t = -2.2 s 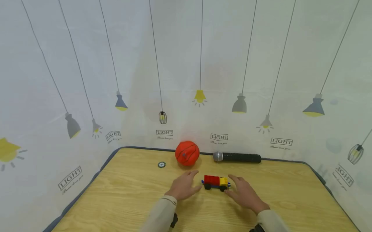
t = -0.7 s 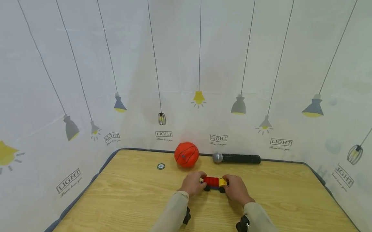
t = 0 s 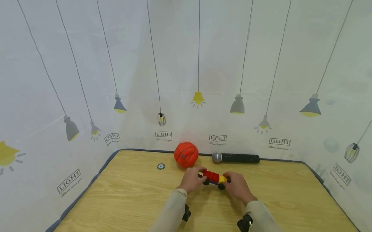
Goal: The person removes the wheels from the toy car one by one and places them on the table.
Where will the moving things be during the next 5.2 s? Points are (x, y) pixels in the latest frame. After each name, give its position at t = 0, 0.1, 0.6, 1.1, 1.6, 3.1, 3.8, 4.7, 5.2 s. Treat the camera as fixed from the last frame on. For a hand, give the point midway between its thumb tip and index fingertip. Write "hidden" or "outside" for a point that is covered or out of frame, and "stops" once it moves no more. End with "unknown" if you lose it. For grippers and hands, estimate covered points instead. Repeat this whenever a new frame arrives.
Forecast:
red, yellow and blue toy car: (214, 179) (214, 178) (214, 177) (216, 183) (218, 187) (221, 189) (220, 189) (228, 186) (229, 186)
black toy wheel: (206, 182) (206, 181) (204, 175) (207, 176) (210, 177) (216, 174) (215, 175) (202, 175) (194, 179)
black toy wheel: (221, 186) (221, 186) (218, 186) (218, 192) (217, 195) (220, 196) (218, 197) (224, 194) (224, 195)
left hand: (206, 170) (207, 169) (208, 163) (211, 164) (213, 164) (222, 170) (221, 171) (207, 173) (198, 175)
right hand: (222, 176) (222, 176) (220, 174) (216, 171) (217, 169) (223, 169) (223, 169) (232, 168) (232, 169)

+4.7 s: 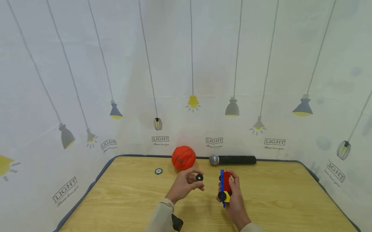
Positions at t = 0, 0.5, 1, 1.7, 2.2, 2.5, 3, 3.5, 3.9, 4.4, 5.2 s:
black toy wheel: (199, 178) (192, 182) (185, 181) (178, 179) stops
left hand: (204, 175) (195, 178) (189, 178) (181, 177) (180, 179) (179, 179) (178, 178) (178, 177) (178, 177) (195, 174) (226, 191)

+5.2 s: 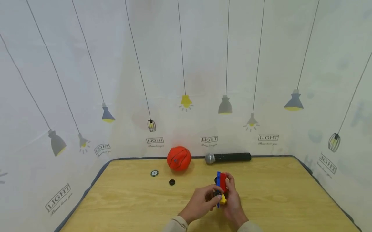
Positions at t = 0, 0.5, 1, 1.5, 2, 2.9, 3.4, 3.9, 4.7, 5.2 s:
black toy wheel: (218, 195) (215, 196) (214, 196) (214, 196) (198, 186) (180, 180) stops
left hand: (221, 190) (221, 192) (220, 193) (220, 192) (202, 183) (183, 179) (181, 178) stops

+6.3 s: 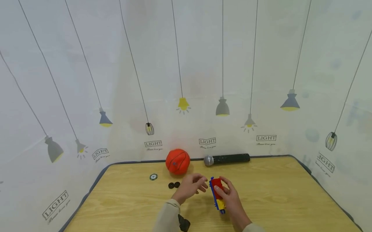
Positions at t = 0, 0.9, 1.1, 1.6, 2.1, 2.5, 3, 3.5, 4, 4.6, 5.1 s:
red, yellow and blue toy car: (217, 194) (214, 191) (215, 192) (217, 192) (218, 194) (211, 182) (218, 185) (221, 188) (220, 191) (219, 195) (217, 195)
black toy wheel: hidden (223, 198) (225, 198) (223, 199) (223, 200) (215, 175) (214, 173) (215, 176) (213, 178) (211, 182) (208, 183)
black toy wheel: hidden (216, 179) (217, 179) (215, 180) (211, 181) (201, 183) (210, 193) (218, 197) (218, 200) (217, 204) (215, 205)
left hand: (206, 175) (210, 171) (210, 171) (211, 172) (214, 176) (207, 177) (213, 182) (211, 173) (218, 172) (217, 177) (214, 178)
right hand: (217, 176) (217, 177) (217, 179) (214, 177) (215, 179) (222, 175) (219, 171) (221, 169) (218, 170) (216, 173) (214, 173)

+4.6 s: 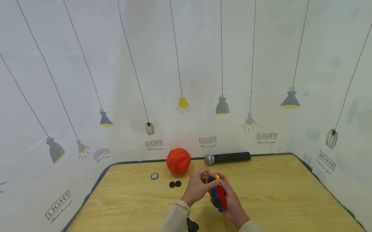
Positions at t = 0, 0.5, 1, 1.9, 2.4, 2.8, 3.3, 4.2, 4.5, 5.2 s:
red, yellow and blue toy car: (219, 193) (217, 194) (222, 192) (226, 191) stops
black toy wheel: (211, 180) (208, 182) (202, 179) (183, 174) (186, 177) (187, 179) (186, 183) stops
black toy wheel: (217, 203) (215, 204) (220, 201) (223, 199) stops
left hand: (217, 176) (214, 177) (208, 175) (184, 171) (187, 174) (187, 175) (187, 177) (187, 181) (186, 180) (183, 177)
right hand: (216, 172) (214, 172) (221, 172) (226, 171) (225, 172) (227, 172) stops

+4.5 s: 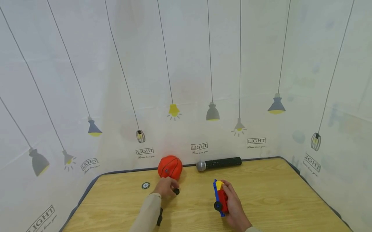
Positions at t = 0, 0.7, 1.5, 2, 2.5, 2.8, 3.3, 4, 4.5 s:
black toy wheel: (218, 206) (218, 205) (216, 205) (215, 204) (216, 205) (215, 205) (213, 208) (213, 210) (205, 203)
left hand: (178, 188) (175, 184) (206, 190) (217, 196) (221, 201) (221, 202) (220, 205) (221, 206) (212, 198)

